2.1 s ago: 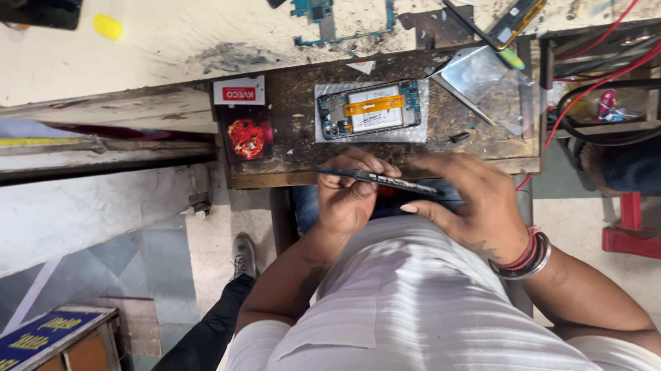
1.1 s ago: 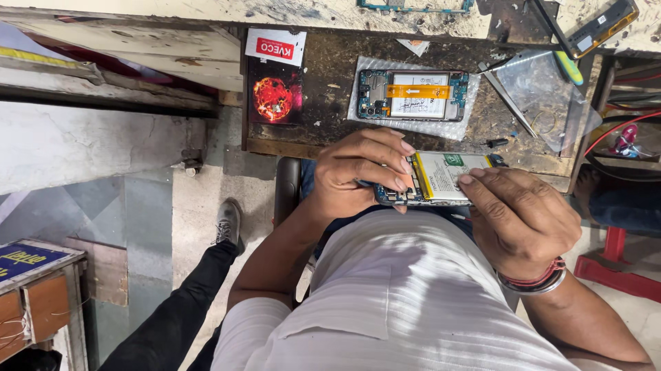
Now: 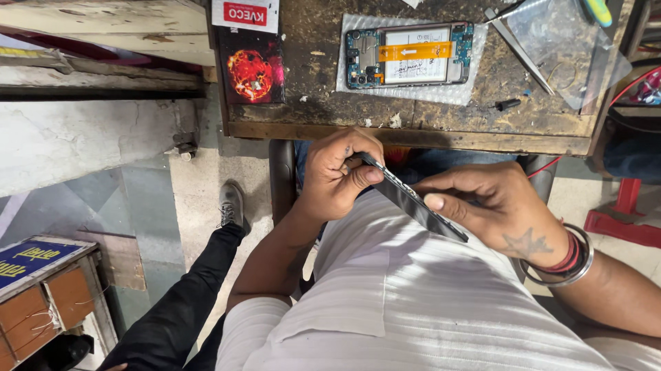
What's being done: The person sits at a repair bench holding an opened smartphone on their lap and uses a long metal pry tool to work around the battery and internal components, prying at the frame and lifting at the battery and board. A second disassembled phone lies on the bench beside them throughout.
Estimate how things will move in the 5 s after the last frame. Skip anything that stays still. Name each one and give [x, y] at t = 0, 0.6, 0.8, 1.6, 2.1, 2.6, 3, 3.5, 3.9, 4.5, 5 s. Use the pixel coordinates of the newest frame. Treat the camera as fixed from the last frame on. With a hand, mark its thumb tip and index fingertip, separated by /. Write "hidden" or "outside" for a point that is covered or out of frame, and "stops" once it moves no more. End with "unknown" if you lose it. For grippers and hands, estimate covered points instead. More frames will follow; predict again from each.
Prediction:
opened smartphone with yellow-edged white battery and copper shield: [413, 198] [396, 192] [397, 195] [406, 192] [405, 189] [406, 193] stops
long metal tweezers-like pry tool: [522, 55] [522, 55] [517, 24] [529, 50] [585, 102] [495, 244] [531, 167] [481, 160] [479, 160] [476, 159] [481, 161]
left hand: [387, 168]/[377, 161] [369, 153]/[364, 149] [371, 156]/[367, 151] [377, 146]/[371, 145] [385, 143]/[378, 146] [383, 149]/[377, 149] [386, 155]/[380, 151] [384, 157]/[379, 154] [386, 159]/[380, 154] stops
right hand: [428, 205]/[419, 188] [532, 77]/[538, 64] [529, 46]/[533, 27] [538, 69]/[541, 31] [559, 119]/[564, 113] [488, 282]/[478, 266] [482, 199]/[486, 191] [440, 178]/[449, 172] [440, 178]/[447, 172] [435, 179]/[442, 174] [441, 179]/[449, 174]

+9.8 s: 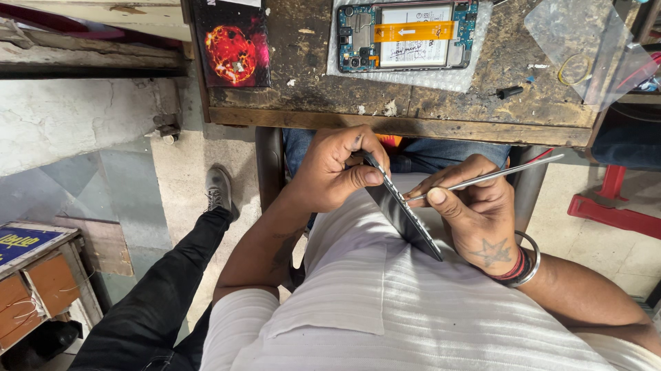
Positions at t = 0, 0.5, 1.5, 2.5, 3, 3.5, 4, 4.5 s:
opened smartphone with yellow-edged white battery and copper shield: [401, 208] [401, 209] [401, 208] [401, 207] [400, 208] [405, 175] [412, 143] [414, 173]
long metal tweezers-like pry tool: [484, 178] [486, 179] [484, 178] [482, 177] [519, 168] [468, 150] [478, 151] [510, 181]
left hand: [385, 175]/[377, 167] [387, 178]/[379, 168] [386, 177]/[379, 167] [385, 176]/[378, 168] [372, 186]/[370, 170] [362, 172]/[378, 92] [404, 153]/[414, 130] [408, 180]/[418, 160]
right hand: [434, 193]/[445, 187] [435, 195]/[445, 188] [434, 194]/[443, 187] [436, 194]/[444, 189] [475, 182]/[459, 180] [427, 185]/[418, 175] [435, 167]/[443, 148] [483, 171]/[480, 164]

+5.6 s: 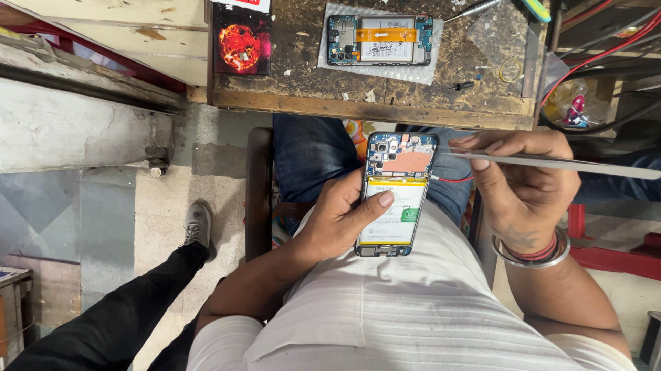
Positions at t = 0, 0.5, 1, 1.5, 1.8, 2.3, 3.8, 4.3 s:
opened smartphone with yellow-edged white battery and copper shield: [395, 195] [396, 198] [396, 201] [398, 203] stops
long metal tweezers-like pry tool: [553, 163] [535, 182] [539, 176] [532, 129] [523, 127] [515, 126] [546, 160] [528, 176]
left hand: [390, 198]/[400, 181] [390, 203]/[400, 187] [391, 207]/[400, 192] [393, 209]/[401, 193] [392, 212]/[401, 190] stops
right hand: [479, 155]/[499, 151] [471, 161]/[488, 163] [469, 163]/[492, 157] [480, 154]/[501, 142] [481, 151]/[492, 138] [481, 149]/[487, 140] [483, 167]/[502, 154] [458, 175]/[463, 168]

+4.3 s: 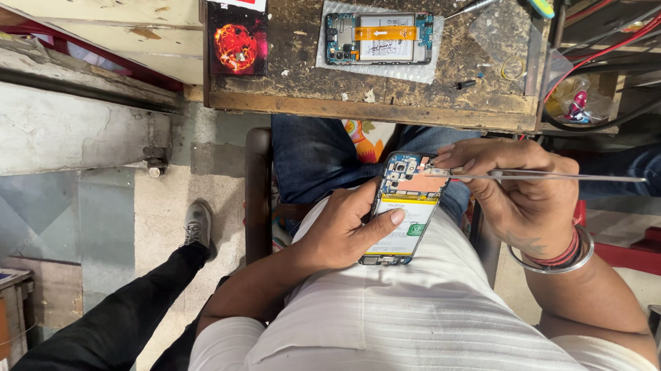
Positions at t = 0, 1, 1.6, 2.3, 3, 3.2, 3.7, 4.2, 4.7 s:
opened smartphone with yellow-edged white battery and copper shield: [405, 208] [409, 211] [410, 212] [408, 211] [407, 211] [404, 211] [402, 214] [402, 218] [402, 223]
long metal tweezers-like pry tool: [537, 176] [518, 112] [495, 93] [542, 184] [519, 207] [520, 207] [498, 208] [491, 218] [491, 225]
left hand: [402, 216]/[408, 191] [405, 220]/[409, 200] [404, 222]/[409, 202] [406, 220]/[410, 201] [406, 219]/[409, 198] [403, 219]/[411, 194] [399, 217]/[411, 196] [399, 220]/[411, 202] [399, 225]/[412, 206]
right hand: [465, 176]/[470, 168] [470, 156]/[464, 140] [463, 151]/[451, 132] [464, 176]/[478, 164] [445, 184]/[464, 171] [447, 183]/[464, 174] [439, 182]/[460, 179] [441, 191]/[452, 183] [442, 191]/[451, 188]

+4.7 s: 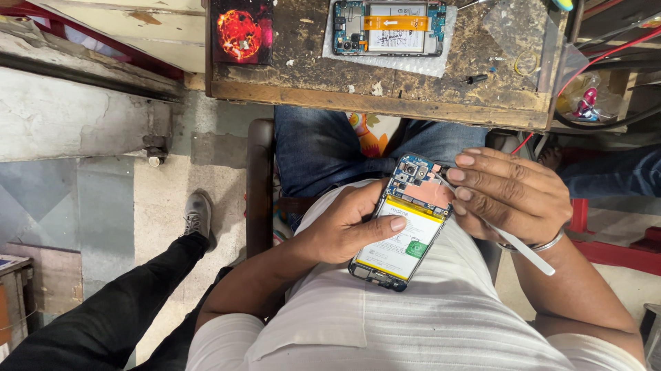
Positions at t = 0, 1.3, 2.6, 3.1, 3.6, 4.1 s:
opened smartphone with yellow-edged white battery and copper shield: [405, 222] [406, 220] [356, 189] [357, 190] [354, 179] [354, 175]
long metal tweezers-like pry tool: [496, 226] [523, 219] [507, 137] [524, 157] [541, 150] [497, 24]
left hand: [402, 224]/[415, 204] [404, 220]/[415, 207] [341, 187]/[377, 165] [344, 191]/[378, 164] [341, 177]/[373, 154] [343, 172]/[376, 152]
right hand: [447, 190]/[456, 187] [477, 198]/[481, 184] [510, 148]/[472, 176] [478, 177]/[480, 165] [501, 170]/[504, 166] [470, 55]/[468, 52]

